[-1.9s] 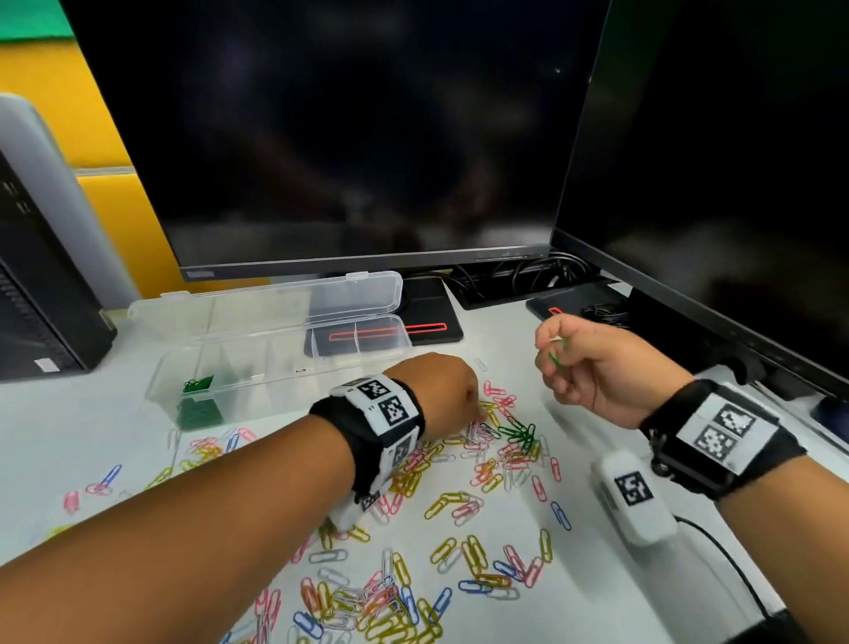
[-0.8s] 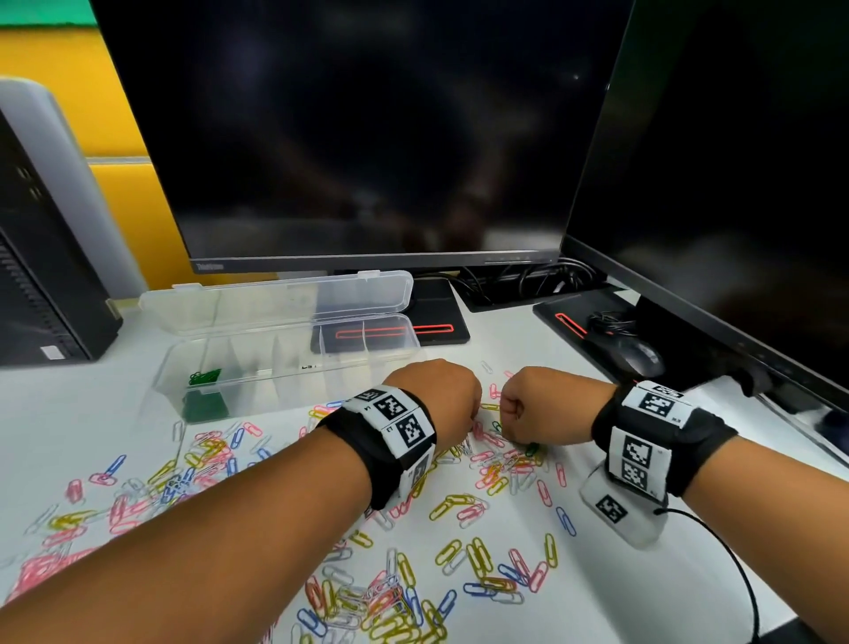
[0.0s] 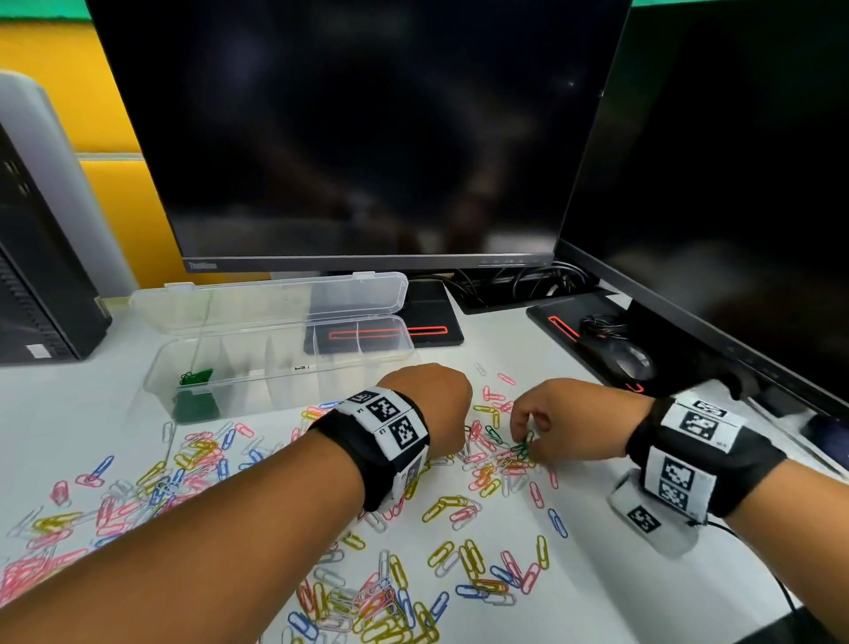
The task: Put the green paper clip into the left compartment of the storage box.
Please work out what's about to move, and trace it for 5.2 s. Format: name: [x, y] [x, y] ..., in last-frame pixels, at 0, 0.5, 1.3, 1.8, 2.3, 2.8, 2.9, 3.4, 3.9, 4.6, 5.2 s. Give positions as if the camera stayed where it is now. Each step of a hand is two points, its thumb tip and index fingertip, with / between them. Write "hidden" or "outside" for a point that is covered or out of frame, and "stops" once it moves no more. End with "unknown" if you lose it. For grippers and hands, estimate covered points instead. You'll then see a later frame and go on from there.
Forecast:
bunch of green paper clips: hidden hidden hidden [524, 408] [536, 407] hidden hidden hidden hidden [173, 363] hidden
bunch of green paper clips: hidden hidden hidden hidden hidden hidden hidden [174, 343] [173, 379] hidden hidden
left hand: [449, 421]/[449, 422] [483, 401]/[459, 411] [473, 441]/[488, 454] [472, 402]/[491, 411] [489, 429]/[492, 436] [437, 365]/[437, 362] [390, 355]/[404, 348] [181, 332]/[210, 324] [146, 317]/[175, 305] outside outside
right hand: [529, 446]/[520, 445] [557, 397]/[559, 379] [526, 446]/[526, 434] [529, 423]/[537, 420] [536, 413]/[556, 420] [539, 422]/[536, 418] [527, 435]/[539, 439] [526, 430]/[544, 432] [377, 375]/[369, 374] [180, 364]/[151, 349] [96, 581]/[89, 575]

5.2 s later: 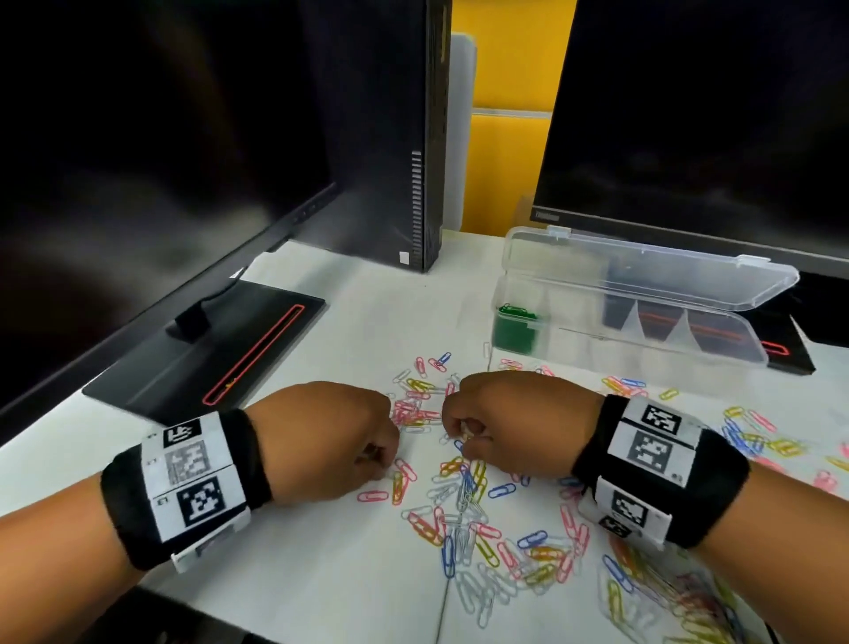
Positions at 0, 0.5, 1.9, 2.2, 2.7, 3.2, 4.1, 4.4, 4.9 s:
left hand: [382, 465]/[383, 465] [373, 426]/[397, 428] [390, 443]/[382, 444] [364, 378]/[349, 379] [378, 410]/[378, 404] [378, 368]/[368, 381] [381, 346]/[372, 363] [391, 400]/[388, 397] [387, 332]/[382, 345]
right hand: [460, 442]/[451, 434] [453, 444]/[441, 440] [450, 440]/[451, 434] [463, 431]/[474, 426] [449, 441]/[423, 440] [462, 415]/[464, 414] [438, 427]/[416, 408] [435, 427]/[426, 425] [456, 422]/[447, 425]

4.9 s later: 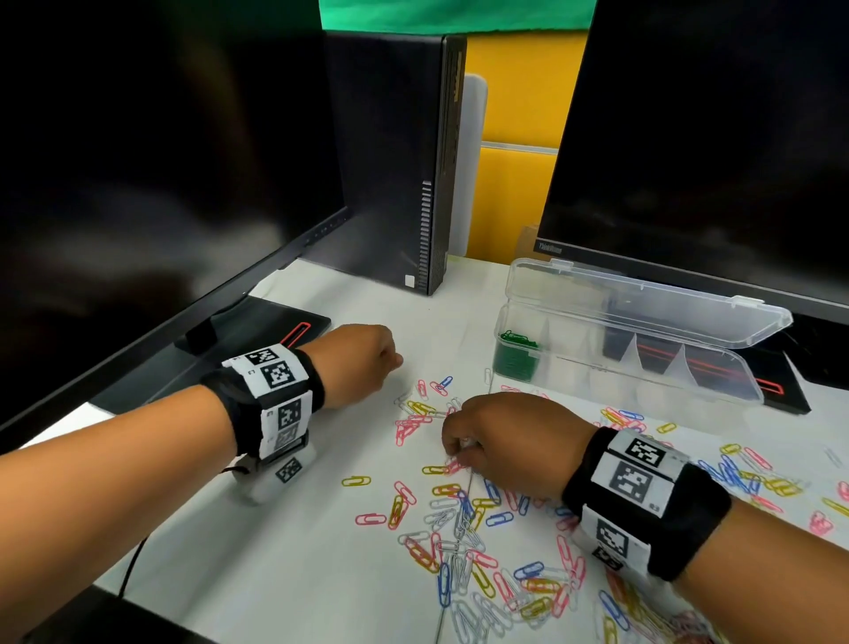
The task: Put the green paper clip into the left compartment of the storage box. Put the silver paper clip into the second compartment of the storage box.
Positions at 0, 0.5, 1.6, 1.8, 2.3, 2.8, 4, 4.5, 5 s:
left hand: [391, 353]/[386, 367] [412, 406]/[409, 394] [512, 305]/[509, 320] [522, 300]/[520, 312] [549, 301]/[554, 303] [522, 302]/[527, 316] [502, 320]/[509, 333] [495, 342]/[483, 332] [505, 328]/[494, 328]
right hand: [456, 447]/[447, 449] [467, 459]/[475, 456] [576, 315]/[528, 300] [581, 325]/[550, 323] [593, 328]/[566, 328] [551, 312]/[545, 323] [558, 310]/[557, 320] [523, 331]/[533, 330] [525, 336]/[536, 331]

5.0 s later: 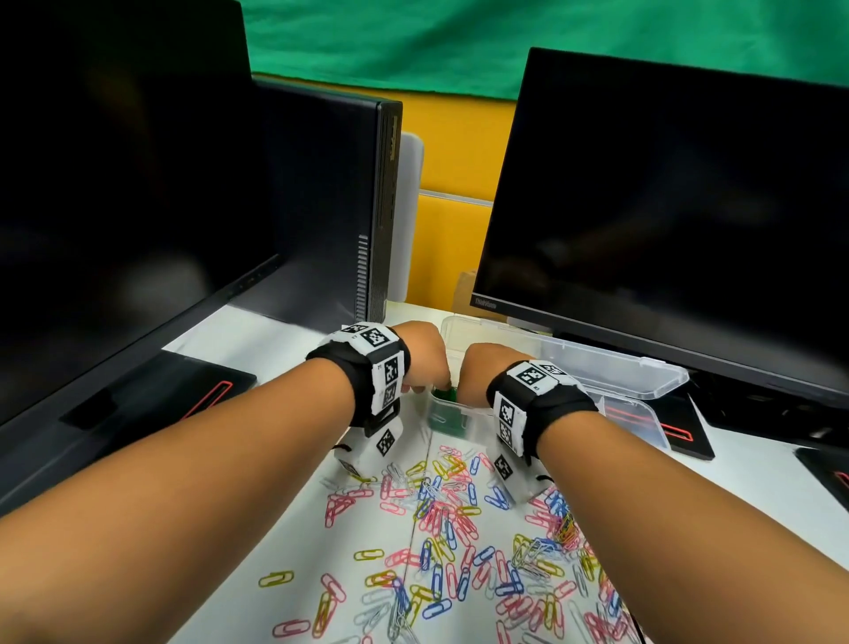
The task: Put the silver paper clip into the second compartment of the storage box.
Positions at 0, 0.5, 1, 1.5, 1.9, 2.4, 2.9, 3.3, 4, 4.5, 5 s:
left hand: [444, 386]/[432, 385] [456, 388]/[451, 384] [492, 377]/[493, 378] [444, 392]/[436, 394] [425, 409]/[427, 399] [441, 424]/[437, 403] [441, 386]/[433, 385] [438, 409]/[426, 400] [462, 382]/[442, 388] [451, 389]/[433, 394] [448, 356]/[443, 371]
right hand: [463, 392]/[474, 389] [473, 382]/[480, 384] [520, 378]/[510, 390] [473, 401]/[481, 402] [474, 401]/[479, 403] [469, 398]/[479, 401] [469, 402]/[490, 411] [467, 409]/[474, 426] [497, 408]/[494, 400] [512, 392]/[512, 394] [478, 375]/[477, 378]

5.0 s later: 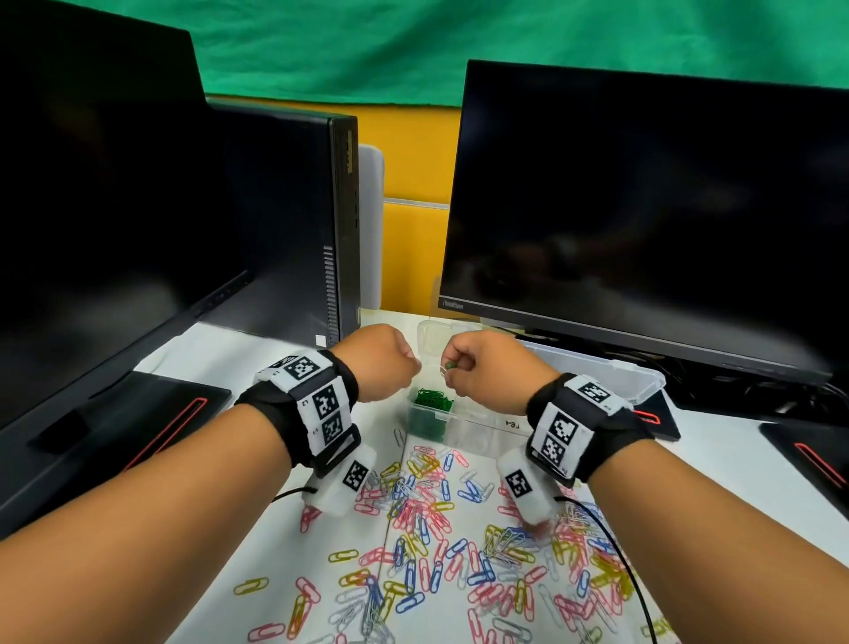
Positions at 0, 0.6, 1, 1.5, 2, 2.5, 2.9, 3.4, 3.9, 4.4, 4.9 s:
left hand: [414, 358]/[411, 372] [411, 363]/[416, 367] [454, 381]/[455, 383] [409, 384]/[412, 389] [389, 443]/[406, 437] [370, 438]/[399, 439] [377, 469]/[382, 471] [341, 432]/[336, 443] [330, 445]/[348, 441] [370, 465]/[357, 460] [353, 434]/[348, 451]
right hand: [445, 374]/[443, 377] [438, 369]/[432, 371] [476, 396]/[479, 390] [504, 412]/[479, 394] [441, 448]/[441, 456] [454, 456]/[432, 449] [452, 458]/[433, 447] [440, 450]/[409, 450] [445, 445]/[424, 436] [448, 447]/[410, 430] [424, 460]/[409, 463]

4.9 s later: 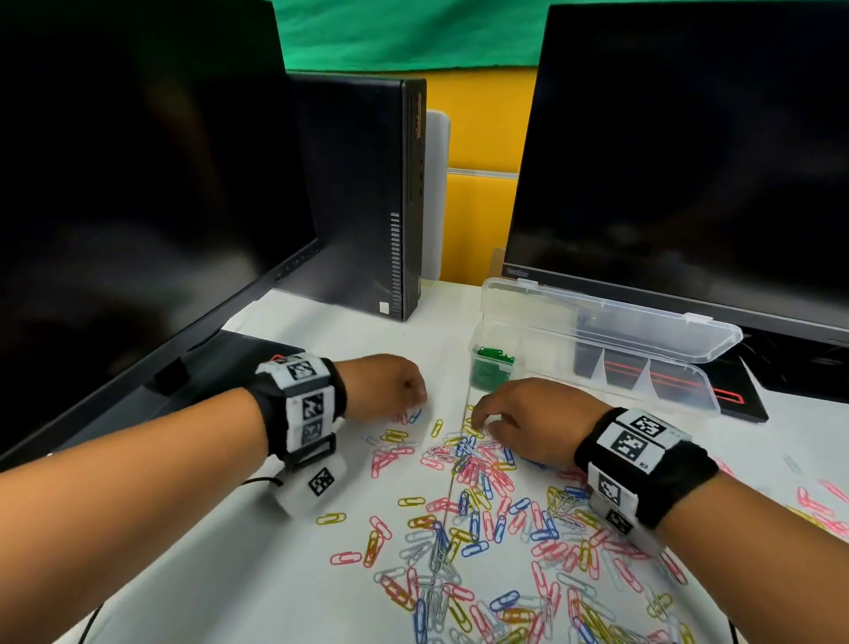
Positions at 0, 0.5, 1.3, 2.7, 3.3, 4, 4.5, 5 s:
silver paper clip: hidden hidden hidden hidden hidden [493, 364] [529, 351] hidden
left hand: [418, 393]/[413, 408] [384, 427]/[380, 427] [370, 441]/[364, 444] [419, 447]/[418, 449] [416, 441]/[408, 450] [490, 355]/[494, 364] [555, 329]/[558, 330] [368, 395]/[371, 400]
right hand: [487, 421]/[472, 424] [491, 421]/[481, 426] [488, 437]/[485, 436] [495, 388]/[485, 393] [545, 329]/[536, 345] [569, 371]/[569, 388] stops

